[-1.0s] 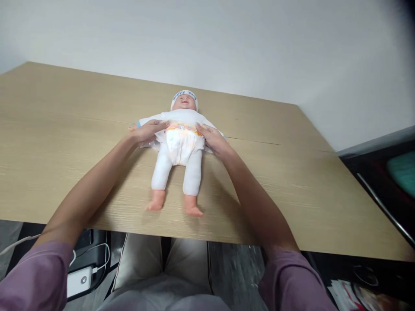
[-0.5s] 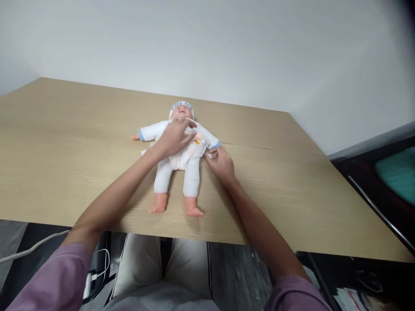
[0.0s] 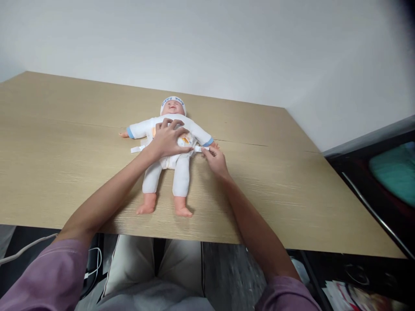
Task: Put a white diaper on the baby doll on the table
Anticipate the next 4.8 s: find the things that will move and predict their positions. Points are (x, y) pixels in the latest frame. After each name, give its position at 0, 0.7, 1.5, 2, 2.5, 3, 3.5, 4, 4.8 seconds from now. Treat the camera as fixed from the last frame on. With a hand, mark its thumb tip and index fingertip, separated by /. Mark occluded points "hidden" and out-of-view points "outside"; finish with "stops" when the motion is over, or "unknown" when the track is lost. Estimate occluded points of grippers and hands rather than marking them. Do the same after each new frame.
white diaper: (174, 152) (168, 151) (165, 150) (165, 151) (166, 151) stops
left hand: (192, 150)/(189, 134) (184, 151)/(187, 125) (142, 145)/(134, 149) (159, 126)/(161, 136) unknown
right hand: (201, 147)/(204, 156) (183, 151)/(180, 139) (158, 138)/(156, 132) (158, 134)/(157, 125) (171, 129)/(164, 122) (171, 186)/(168, 186) (173, 167)/(174, 168) (173, 170)/(173, 168) (173, 163)/(183, 161)

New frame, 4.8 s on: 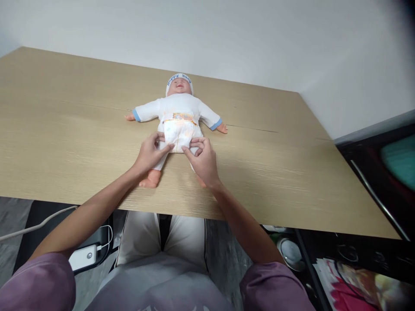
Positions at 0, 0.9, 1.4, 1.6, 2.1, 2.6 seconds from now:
baby doll in white outfit: (178, 118) (178, 118) (179, 120) (181, 120) (196, 277) (167, 275)
white diaper: (179, 132) (178, 134) (180, 134) (183, 135) outside (188, 292)
left hand: (173, 145)/(168, 140) (166, 140)/(166, 141) (160, 114)/(153, 104) (159, 114)/(151, 107) (145, 284)/(138, 259) (135, 288)/(129, 270)
right hand: (183, 145)/(192, 143) (195, 146)/(197, 144) (199, 114)/(203, 109) (203, 110)/(204, 107) (211, 215)/(197, 201) (183, 229)/(170, 218)

